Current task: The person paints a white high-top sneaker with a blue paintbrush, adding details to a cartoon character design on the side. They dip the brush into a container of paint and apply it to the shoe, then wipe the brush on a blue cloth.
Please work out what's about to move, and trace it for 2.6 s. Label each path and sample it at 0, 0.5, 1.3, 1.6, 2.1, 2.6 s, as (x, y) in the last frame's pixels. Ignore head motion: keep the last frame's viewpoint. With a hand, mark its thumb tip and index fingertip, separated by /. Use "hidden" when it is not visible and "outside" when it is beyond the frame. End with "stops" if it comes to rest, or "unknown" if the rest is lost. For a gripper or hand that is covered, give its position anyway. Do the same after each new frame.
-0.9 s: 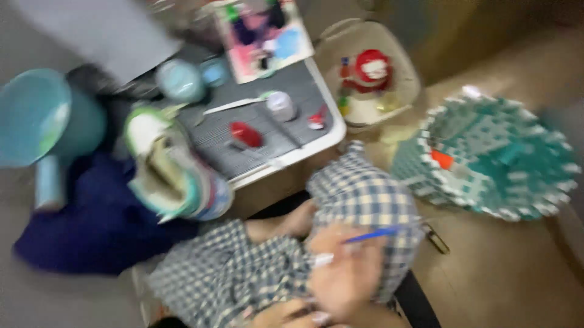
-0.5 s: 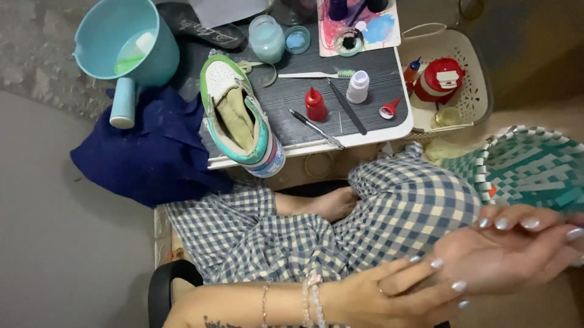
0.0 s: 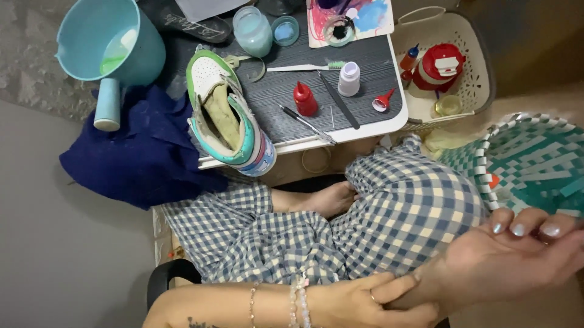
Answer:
blue paintbrush: hidden hidden outside outside outside (358, 160)
left hand: (410, 309)/(432, 316) (422, 305)/(442, 302) (427, 320)/(449, 310) outside/(444, 318) (401, 322)/(398, 320) (358, 200)/(366, 170)
right hand: (578, 231)/(548, 245) (570, 230)/(542, 238) (580, 233)/(583, 209) (577, 228)/outside outside (364, 170)/(364, 167)

